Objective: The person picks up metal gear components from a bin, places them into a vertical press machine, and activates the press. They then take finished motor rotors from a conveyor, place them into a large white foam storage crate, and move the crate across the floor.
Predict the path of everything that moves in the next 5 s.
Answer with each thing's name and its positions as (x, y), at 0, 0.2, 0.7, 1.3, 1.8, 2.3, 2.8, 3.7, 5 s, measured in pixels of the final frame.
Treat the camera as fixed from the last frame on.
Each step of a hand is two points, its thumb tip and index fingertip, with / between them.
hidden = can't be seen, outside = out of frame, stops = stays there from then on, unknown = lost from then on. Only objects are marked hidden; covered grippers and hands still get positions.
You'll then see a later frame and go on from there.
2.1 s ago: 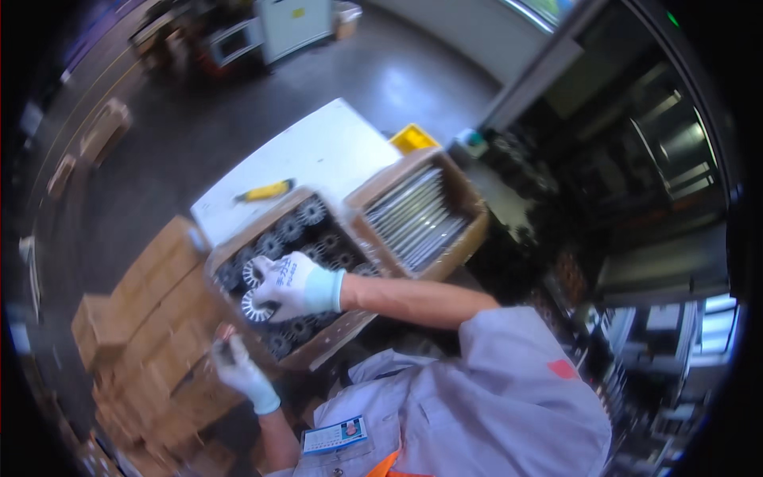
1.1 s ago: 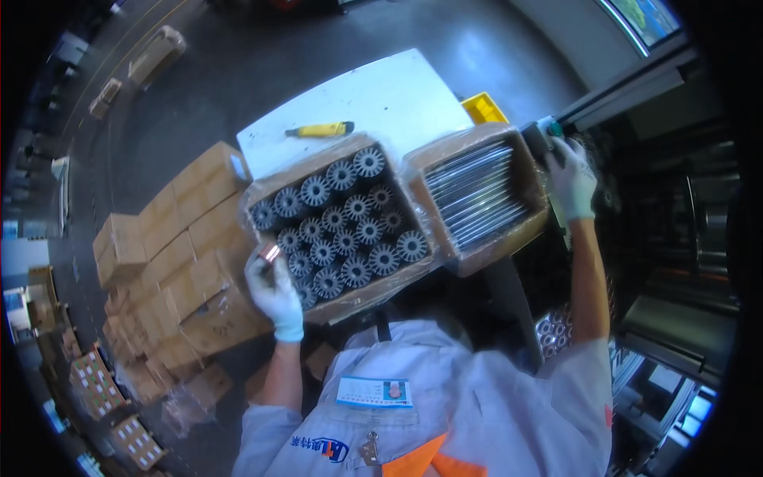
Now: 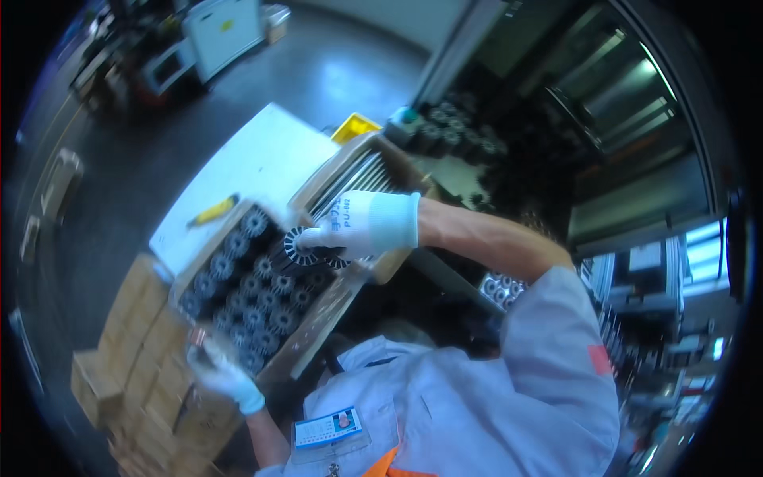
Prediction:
pair of slotted steel rotor cores: (315, 249) (406, 196) (470, 159) (498, 157) (498, 157) hidden hidden hidden hidden
copper commutator: (197, 337) (229, 287) (394, 263) (465, 210) (475, 196) (528, 157) (528, 158) (527, 159) hidden
assembled motor rotor: hidden hidden hidden (539, 158) (543, 146) (546, 242) (582, 320) hidden hidden
left hand: (206, 343)/(199, 338) (240, 292)/(230, 284) (397, 273)/(388, 260) (464, 214)/(460, 208) (473, 197)/(468, 196) (529, 162)/(525, 158) (523, 155)/(519, 146) (521, 166)/(529, 158) (472, 175)/(487, 165)
right hand: (345, 241)/(299, 246) (428, 207)/(405, 192) (478, 167)/(461, 162) (530, 169)/(548, 162) (533, 139)/(546, 146) (539, 248)/(545, 243) (575, 318)/(583, 327) (536, 265)/(544, 251) (554, 197)/(552, 187)

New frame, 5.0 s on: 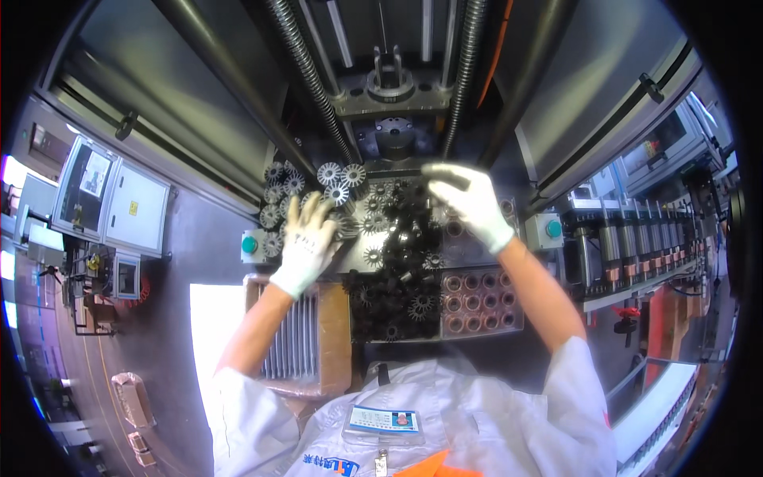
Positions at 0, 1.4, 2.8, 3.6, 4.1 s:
slotted steel rotor core: (334, 227) (398, 102) (393, 117) stops
black plastic end insulator: hidden (405, 241) (408, 99) (404, 93) hidden
steel shaft: hidden hidden (305, 330) (318, 228) (372, 57)
left hand: (336, 243)/(334, 227) (400, 107)/(397, 91) (309, 353)/(305, 341) (333, 245)/(335, 239) (392, 85)/(395, 90)
right hand: (433, 188)/(425, 173) (411, 245)/(406, 231) (408, 106)/(406, 97) (409, 99)/(403, 91) (420, 125)/(412, 100)

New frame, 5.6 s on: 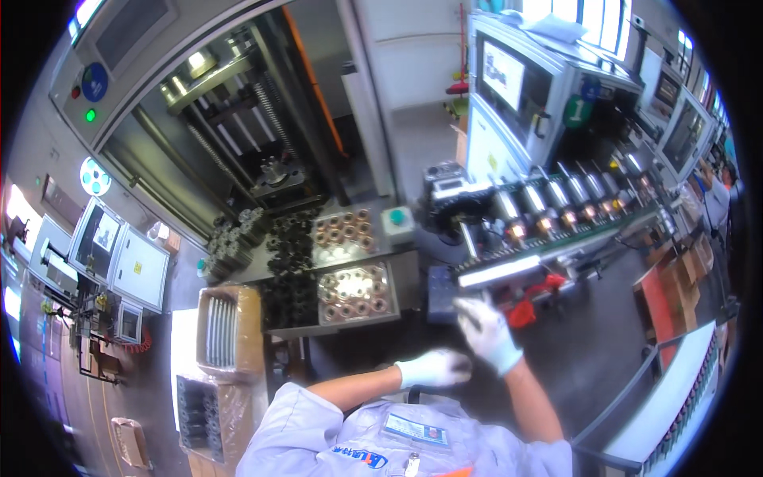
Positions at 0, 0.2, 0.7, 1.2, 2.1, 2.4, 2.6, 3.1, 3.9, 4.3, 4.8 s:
three assembled motor rotors: hidden hidden (653, 182) (653, 182) (648, 185) (651, 182) (665, 180) (703, 232) hidden hidden (647, 470)
left hand: (468, 379)/(466, 369) (524, 396)/(515, 387) (648, 348)/(650, 339) (673, 218)/(661, 212) (645, 181)/(640, 187) (651, 178)/(644, 181) (667, 180)/(658, 180) (707, 239)/(699, 248) unknown
right hand: (463, 318)/(458, 304) (540, 352)/(536, 340) (640, 369)/(638, 366) (680, 241)/(674, 239) (651, 176)/(648, 180) (652, 177)/(648, 178) (666, 175)/(660, 176) (705, 226)/(695, 228) unknown

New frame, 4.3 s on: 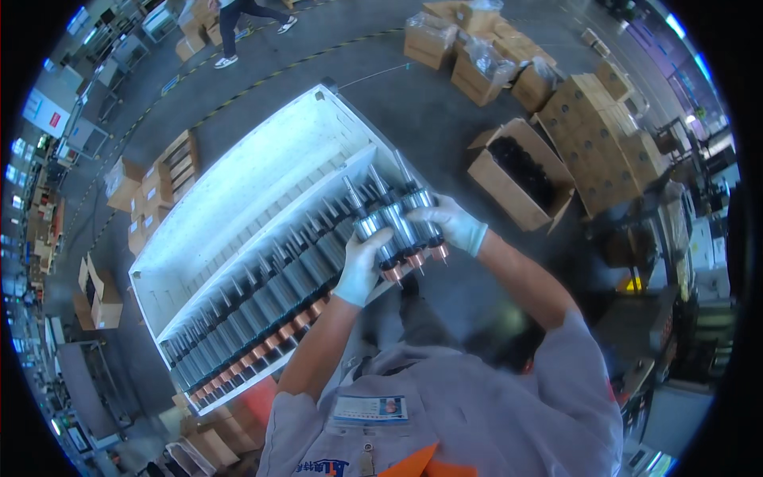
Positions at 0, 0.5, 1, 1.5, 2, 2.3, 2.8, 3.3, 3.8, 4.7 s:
three assembled motor rotors: (398, 229) (383, 210) (395, 216) (379, 217) (379, 217) (379, 217) (379, 217) (379, 217) (379, 217) hidden
large white storage crate: (274, 244) (274, 244) (274, 244) (274, 244) (283, 250) (284, 246) (286, 227) (277, 185) (273, 182) (339, 125)
left hand: (388, 231)/(384, 221) (373, 206)/(369, 217) (387, 222)/(372, 208) (306, 242)/(282, 225) (192, 409)/(196, 404) (196, 414)/(200, 408) (198, 410)/(204, 407) (207, 386)/(214, 383) (304, 356)/(306, 350) (221, 140)/(237, 113)
right hand: (409, 216)/(404, 202) (388, 202)/(392, 187) (396, 204)/(393, 180) (400, 193)/(396, 173) (489, 197)/(485, 195) (484, 192)/(477, 195) (484, 155)/(480, 159) (442, 98)/(437, 94) (379, 99)/(381, 103) (301, 241)/(314, 200)

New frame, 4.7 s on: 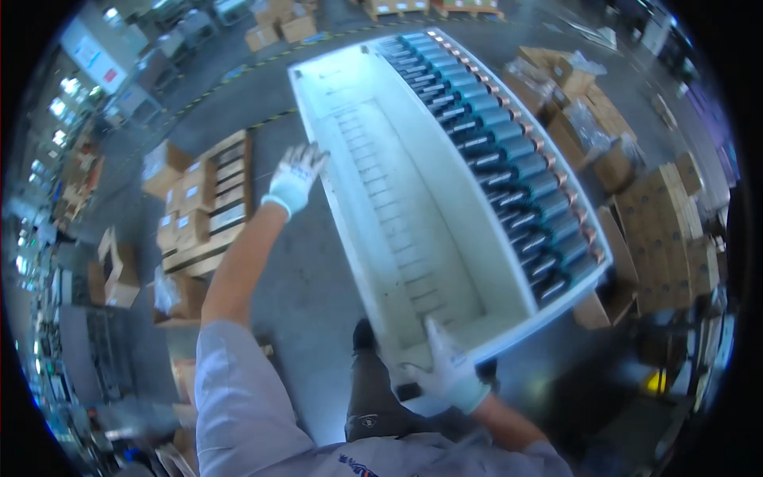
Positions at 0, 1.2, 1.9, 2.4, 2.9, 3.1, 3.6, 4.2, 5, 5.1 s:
large white storage crate: (447, 197) (423, 227) (428, 320) (456, 326) (553, 343) (600, 335) (654, 413) hidden hidden hidden
left hand: (297, 183)/(325, 152) (389, 264)/(397, 240) (329, 415)/(323, 392) (329, 458)/(333, 444) (319, 422)/(312, 407) (366, 365)/(345, 345) (687, 383)/(688, 381) (659, 456)/(657, 457) unknown
right hand: (405, 371)/(428, 322) (567, 326)/(581, 318) (604, 328)/(612, 316) (604, 348)/(609, 332) (559, 340)/(560, 327) (567, 374)/(584, 347) (665, 404)/(662, 401) (662, 450)/(660, 451) unknown

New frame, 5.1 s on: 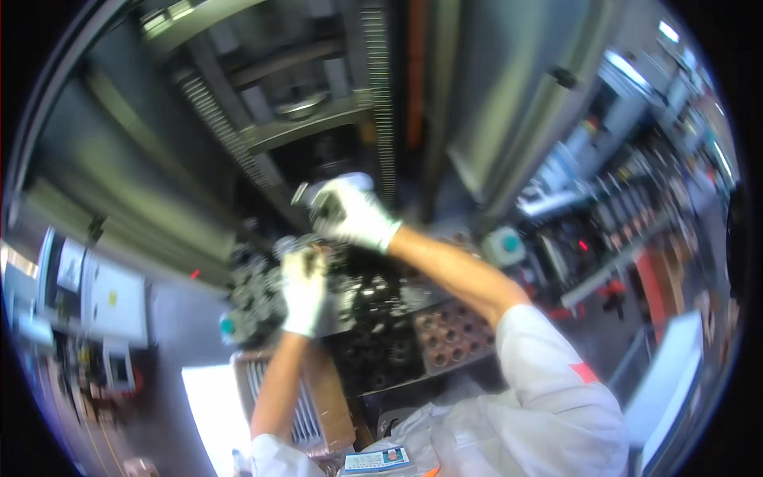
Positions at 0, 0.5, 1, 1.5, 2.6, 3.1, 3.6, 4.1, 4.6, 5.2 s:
copper commutator: (315, 256) (342, 198) (340, 203) (343, 201) hidden hidden hidden hidden hidden hidden
assembled motor rotor: (324, 205) (592, 221) hidden hidden hidden hidden hidden hidden hidden hidden
slotted steel rotor core: hidden hidden hidden (292, 301) (278, 309) (289, 261) (308, 162) (318, 176) (327, 180) (327, 180)
black plastic end insulator: hidden hidden hidden (366, 286) (352, 170) (327, 161) hidden hidden hidden hidden
black plastic end insulator: hidden hidden hidden hidden hidden hidden hidden (345, 296) (318, 298) (340, 155)
left hand: (315, 258)/(312, 254) (339, 204)/(339, 199) (349, 217)/(335, 201) (260, 271)/(248, 247) (284, 329)/(270, 319) (296, 277)/(278, 269) (317, 176)/(302, 164) (326, 188)/(316, 171) (295, 373)/(285, 361) (309, 420)/(304, 412)
right hand: (318, 230)/(321, 204) (579, 229)/(593, 218) (566, 256)/(571, 233) (372, 296)/(363, 275) (342, 183)/(334, 164) (333, 163)/(324, 151) (361, 220)/(357, 205) (349, 300)/(339, 290) (325, 299)/(315, 295) (339, 162)/(331, 147)

